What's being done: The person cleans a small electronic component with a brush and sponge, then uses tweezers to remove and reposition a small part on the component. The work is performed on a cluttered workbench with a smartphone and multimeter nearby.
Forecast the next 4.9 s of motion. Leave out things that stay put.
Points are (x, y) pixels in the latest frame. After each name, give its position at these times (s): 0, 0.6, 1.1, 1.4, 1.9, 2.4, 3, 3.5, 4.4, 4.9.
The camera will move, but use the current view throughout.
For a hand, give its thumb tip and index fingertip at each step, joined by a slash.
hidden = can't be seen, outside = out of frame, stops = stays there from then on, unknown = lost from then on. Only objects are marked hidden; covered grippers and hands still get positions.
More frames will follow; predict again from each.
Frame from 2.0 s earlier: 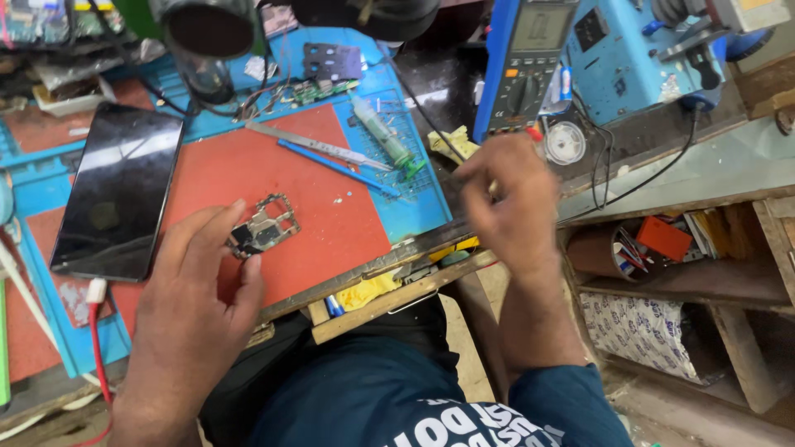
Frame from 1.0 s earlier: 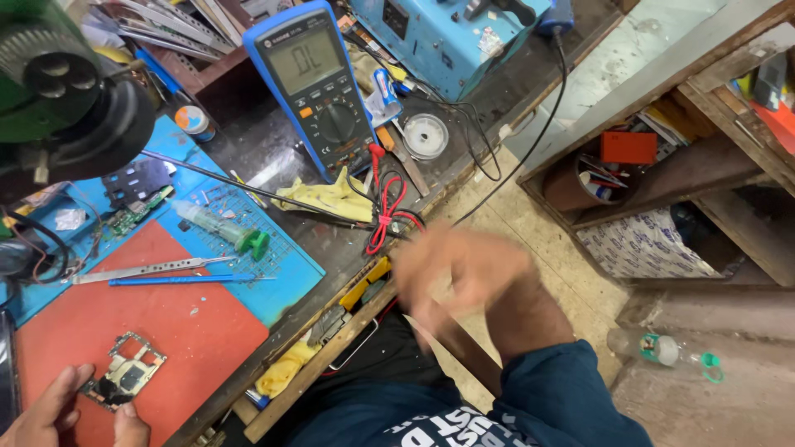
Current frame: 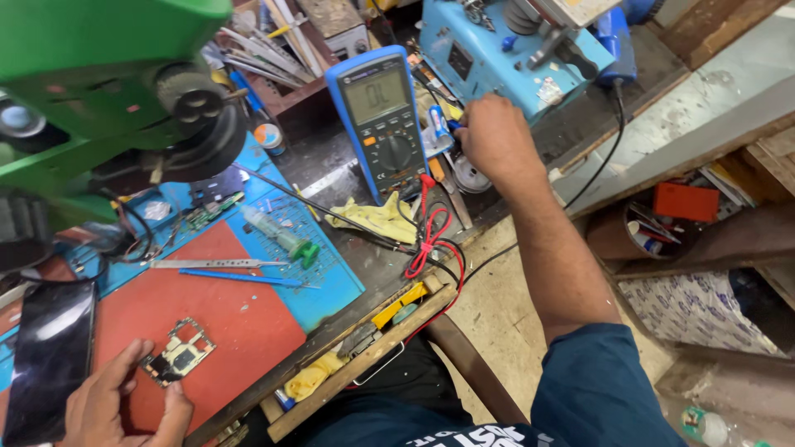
small phone circuit board: (178, 351) (181, 346) (174, 342) (171, 333) (150, 316) stops
blue-handled brush: (452, 125) (449, 118) (457, 87) (495, 67) (232, 358) (218, 326) (158, 331) (155, 344) (171, 356) (162, 349)
left hand: (176, 386)/(138, 347) (183, 382)/(142, 339) (182, 378)/(134, 337) (164, 367)/(130, 349) (263, 399)/(251, 372) (189, 352)/(137, 324) (180, 338)/(127, 299) (178, 339)/(124, 301) (191, 339)/(128, 308) (190, 341)/(124, 307)
right hand: (454, 132)/(464, 123) (458, 124)/(456, 108) (487, 56)/(490, 49) (574, 49)/(586, 50) (339, 277)/(351, 257) (259, 298)/(254, 291) (204, 306)/(210, 295) (209, 312)/(208, 302) (223, 314)/(215, 303) (209, 318)/(198, 303)

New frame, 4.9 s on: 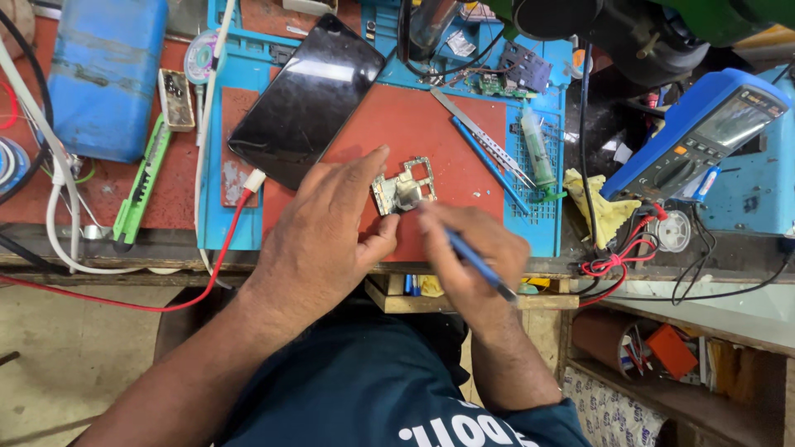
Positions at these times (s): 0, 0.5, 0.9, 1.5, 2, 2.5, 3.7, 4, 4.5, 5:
small phone circuit board: (404, 186) (402, 184) (404, 184) (401, 187) (401, 187) (438, 201) (431, 214) (429, 212) (437, 214) (427, 210)
blue-handled brush: (463, 250) (481, 250) (477, 254) (479, 257) (479, 257) (519, 242) (500, 241) (486, 246) (608, 188) (609, 151)
left hand: (393, 221)/(379, 147) (394, 221)/(379, 146) (394, 220)/(380, 146) (393, 221)/(379, 150) (393, 223)/(378, 151) (428, 225)/(434, 128) (430, 251)/(404, 135) (427, 251)/(401, 134) (429, 255)/(421, 145) (433, 247)/(415, 130)
right hand: (424, 215)/(429, 195) (444, 216)/(449, 203) (436, 223)/(437, 211) (434, 225)/(435, 211) (435, 229)/(436, 221) (484, 226)/(490, 210) (456, 223)/(461, 210) (451, 221)/(459, 206) (603, 193)/(611, 198) (509, 165)/(514, 146)

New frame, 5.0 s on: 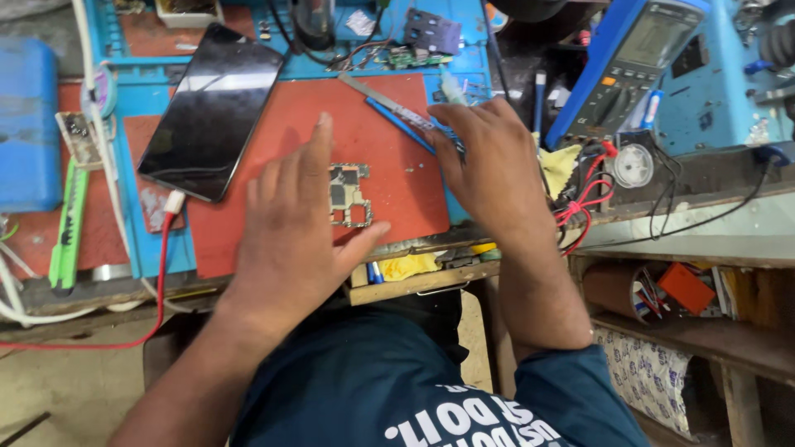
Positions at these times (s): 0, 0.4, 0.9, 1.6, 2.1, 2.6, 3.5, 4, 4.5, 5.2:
small phone circuit board: (350, 195) (347, 191) (347, 196) (330, 197) (345, 201) (339, 207) stops
metal tweezers: (397, 109) (473, 122) (515, 155) (483, 230) (454, 208) (392, 196) (393, 206) (387, 211) (393, 220) (392, 212)
left hand: (375, 232)/(320, 119) (352, 225)/(305, 127) (352, 221)/(331, 137) (333, 215)/(332, 168) (352, 225)/(342, 156) (347, 230)/(341, 160) (349, 231)/(341, 163) (338, 221)/(341, 164) (336, 221)/(345, 165) (335, 224)/(345, 170)
right hand: (438, 138)/(437, 119) (473, 152)/(488, 106) (491, 170)/(512, 142) (464, 226)/(461, 208) (476, 224)/(470, 205) (399, 208)/(363, 191) (388, 217)/(361, 198) (385, 221)/(367, 203) (383, 225)/(374, 201) (398, 223)/(392, 198)

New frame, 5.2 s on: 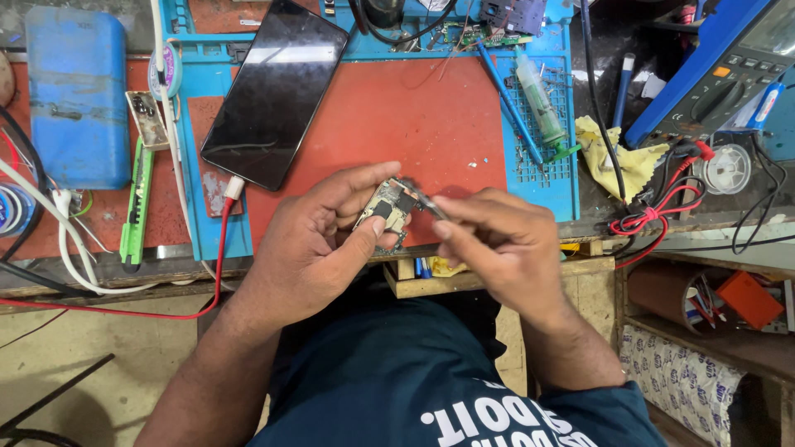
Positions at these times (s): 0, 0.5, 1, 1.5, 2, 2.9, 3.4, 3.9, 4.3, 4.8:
metal tweezers: (441, 216) (618, 161) (441, 219) (445, 220) (445, 219) (426, 208) (441, 215) (417, 208) (422, 206) (420, 213)
left hand: (379, 225)/(394, 168) (386, 216)/(390, 184) (388, 230)/(388, 164) (392, 231)/(390, 167) (391, 226)/(389, 165) (389, 226)/(387, 166) (388, 224)/(386, 162) (390, 227)/(390, 167) (391, 229)/(387, 165) (395, 234)/(394, 169)
right hand: (445, 227)/(441, 200) (613, 166)/(610, 162) (453, 236)/(434, 208) (430, 231)/(408, 205) (433, 230)/(409, 201) (425, 216)/(419, 194) (425, 222)/(405, 198) (420, 219)/(412, 198) (423, 222)/(414, 200) (430, 222)/(415, 206)

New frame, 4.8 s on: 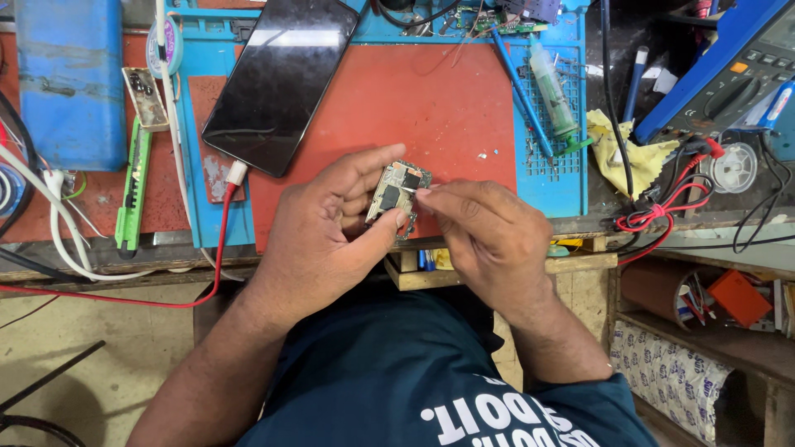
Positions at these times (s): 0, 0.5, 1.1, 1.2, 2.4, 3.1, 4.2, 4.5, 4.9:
small phone circuit board: (397, 195) (397, 205) (397, 202) (395, 202) (406, 196) (412, 170) (416, 184) (400, 171) (392, 167)
metal tweezers: (429, 196) (430, 209) (464, 217) (460, 211) (610, 128) hidden (535, 230) (505, 214) (489, 219)
left hand: (402, 217)/(403, 150) (403, 223)/(411, 160) (404, 223)/(411, 158) (403, 226)/(412, 158) (408, 222)/(408, 149) (431, 294)/(436, 273) (403, 214)/(406, 105) (389, 212)/(370, 107) (385, 211)/(360, 115)
right hand: (438, 206)/(423, 189) (440, 221)/(428, 200) (423, 217)/(435, 190) (416, 216)/(427, 191) (568, 121)/(588, 119) (457, 296)/(440, 255) (486, 221)/(503, 209) (439, 204)/(453, 189) (431, 205)/(441, 195)

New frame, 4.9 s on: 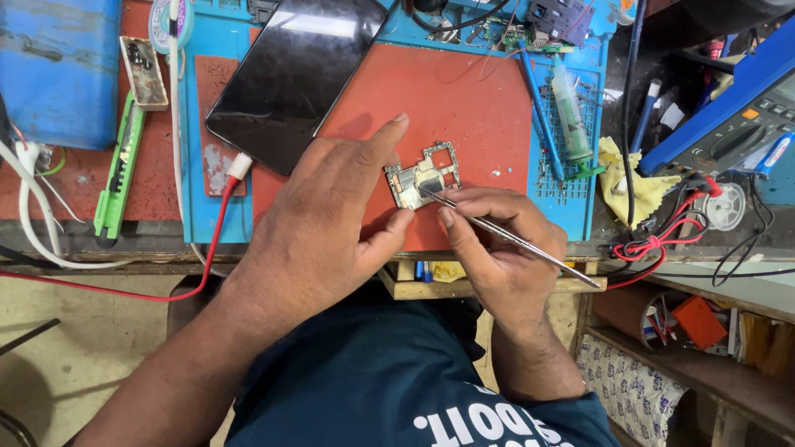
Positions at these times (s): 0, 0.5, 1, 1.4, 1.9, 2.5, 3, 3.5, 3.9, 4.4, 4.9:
small phone circuit board: (422, 175) (419, 176) (422, 177) (433, 179) (443, 179) (443, 168) (472, 163) (456, 154) (450, 153) stops
metal tweezers: (509, 237) (517, 227) (516, 232) (534, 189) (524, 167) (526, 282) (580, 309) (507, 204) (506, 203) (493, 197) (481, 194)
left hand: (406, 218)/(399, 118) (407, 219)/(396, 123) (409, 220)/(399, 126) (417, 219)/(412, 129) (422, 220)/(417, 129) (421, 223)/(431, 135) (435, 186)/(438, 100) (428, 176)/(443, 141) (423, 176)/(438, 139) (425, 176)/(437, 143) (424, 179)/(434, 150)
right hand: (450, 216)/(462, 207) (452, 213)/(468, 204) (455, 217)/(473, 204) (475, 190)/(483, 179) (485, 181)/(480, 172) (488, 253)/(509, 248) (622, 360)/(583, 263) (495, 215)/(488, 190) (488, 207)/(476, 183) (477, 200)/(475, 180) (472, 200)/(472, 180)

